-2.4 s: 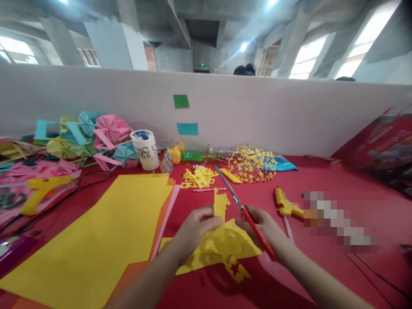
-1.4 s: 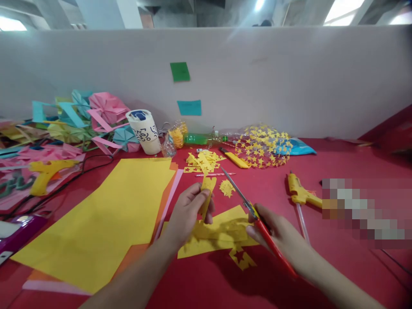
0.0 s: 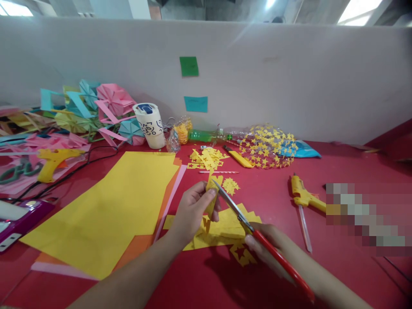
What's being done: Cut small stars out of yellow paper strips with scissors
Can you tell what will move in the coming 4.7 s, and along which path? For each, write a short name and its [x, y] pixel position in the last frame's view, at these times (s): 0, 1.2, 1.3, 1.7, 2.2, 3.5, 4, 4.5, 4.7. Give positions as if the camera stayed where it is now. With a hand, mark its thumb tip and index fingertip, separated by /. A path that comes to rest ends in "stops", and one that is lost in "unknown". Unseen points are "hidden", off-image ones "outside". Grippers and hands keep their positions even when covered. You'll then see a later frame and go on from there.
narrow yellow paper strip with star cutouts: [211, 196] [212, 195] [212, 195] [222, 198] [223, 200] [222, 200] [221, 200] [220, 200] [214, 196]
left hand: [216, 189]/[217, 197] [216, 189]/[216, 199] [216, 189]/[216, 198] [216, 191]/[217, 208] [216, 192]/[217, 210] [216, 191]/[217, 210] [215, 191]/[216, 210] [215, 191]/[214, 204] [214, 190]/[210, 197]
right hand: [241, 238]/[256, 251] [241, 243]/[254, 255] [241, 242]/[253, 254] [241, 237]/[255, 249] [242, 236]/[250, 253] [241, 236]/[255, 259] [239, 235]/[256, 254] [245, 235]/[257, 249] [249, 231]/[259, 247]

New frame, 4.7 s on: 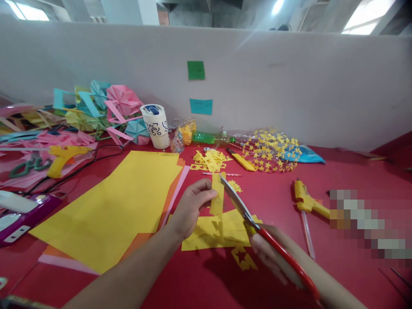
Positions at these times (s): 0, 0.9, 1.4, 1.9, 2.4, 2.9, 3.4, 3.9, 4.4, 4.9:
red-handled scissors: [258, 229] [255, 233] [254, 233] [257, 230] [257, 228] [253, 235] [253, 235] [253, 235] [253, 234] [249, 236]
narrow yellow paper strip with star cutouts: [218, 197] [208, 197] [207, 197] [210, 194] [206, 174] [196, 179] [196, 180] [195, 180] [192, 187] [203, 196]
left hand: [217, 191]/[214, 198] [214, 183]/[212, 191] [215, 183]/[212, 189] [210, 180]/[209, 180] [220, 187]/[221, 197] [211, 183]/[213, 198] [211, 183]/[212, 198] [211, 183]/[211, 199] [207, 183]/[211, 196] [217, 189]/[217, 209]
right hand: [252, 233]/[261, 250] [242, 238]/[261, 251] [244, 239]/[259, 253] [247, 229]/[258, 250] [248, 228]/[256, 249] [242, 239]/[255, 255] [240, 237]/[256, 259] [244, 236]/[258, 256] [245, 238]/[257, 255] [243, 242]/[249, 260]

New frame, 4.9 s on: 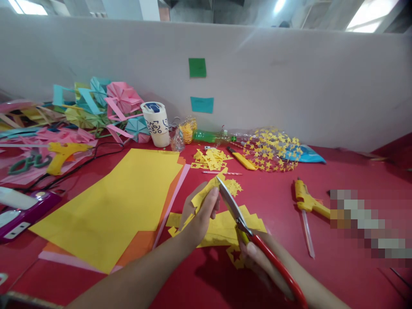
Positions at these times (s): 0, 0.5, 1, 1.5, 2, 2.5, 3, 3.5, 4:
narrow yellow paper strip with star cutouts: [203, 194] [204, 194] [203, 194] [197, 178] [198, 165] [200, 165] [202, 166] stops
left hand: [218, 187]/[217, 207] [218, 188]/[220, 208] [217, 187]/[219, 206] [208, 182]/[210, 194] [207, 178]/[208, 186] [209, 178]/[208, 187] [209, 178]/[209, 185] [209, 179]/[209, 186] [208, 178]/[206, 188]
right hand: [244, 241]/[250, 258] [234, 237]/[247, 256] [241, 235]/[251, 255] [242, 234]/[255, 254] [240, 236]/[253, 256] [242, 240]/[255, 255] [241, 235]/[255, 253] [243, 235]/[258, 252] [242, 239]/[259, 255]

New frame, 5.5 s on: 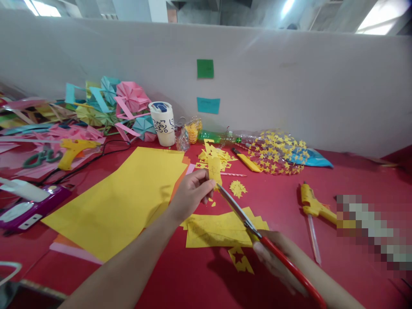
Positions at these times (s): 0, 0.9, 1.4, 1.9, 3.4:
narrow yellow paper strip with star cutouts: [214, 168] [207, 182] [207, 178] [207, 178] [219, 167]
left hand: [216, 180]/[210, 191] [221, 185]/[222, 202] [220, 187]/[217, 203] [220, 187]/[217, 203] [216, 181]/[212, 192]
right hand: [246, 247]/[263, 259] [251, 242]/[260, 258] [250, 238]/[261, 259] [249, 238]/[261, 257] [248, 241]/[253, 254]

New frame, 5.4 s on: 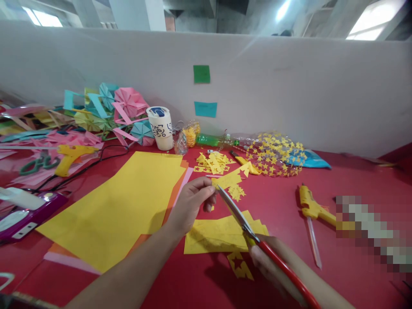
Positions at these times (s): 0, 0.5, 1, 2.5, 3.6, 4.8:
narrow yellow paper strip with star cutouts: [230, 179] [230, 179] [230, 179] [221, 170] [233, 177] [247, 189]

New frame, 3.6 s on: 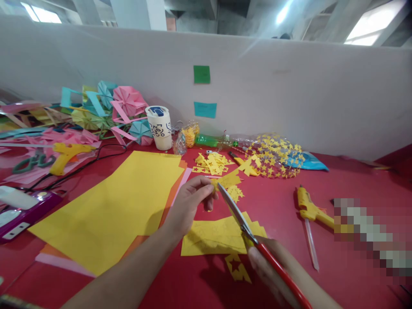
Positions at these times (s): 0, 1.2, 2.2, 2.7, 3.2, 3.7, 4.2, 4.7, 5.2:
narrow yellow paper strip with star cutouts: [232, 179] [246, 191] [242, 205] [237, 215] [237, 216] [236, 216] [234, 189] [237, 191] [232, 191]
left hand: [213, 186]/[212, 191] [213, 191]/[213, 193] [214, 189]/[214, 196] [213, 192]/[211, 197] [213, 192]/[209, 197] [211, 191]/[209, 197] [215, 189]/[211, 205] [215, 192]/[215, 205] [215, 192]/[216, 205]
right hand: [244, 246]/[260, 264] [246, 244]/[259, 267] [245, 249]/[260, 270] [251, 249]/[241, 241] [247, 251]/[247, 263] [251, 250]/[254, 263] [249, 250]/[257, 270] [248, 247]/[257, 268] [246, 248]/[258, 271]

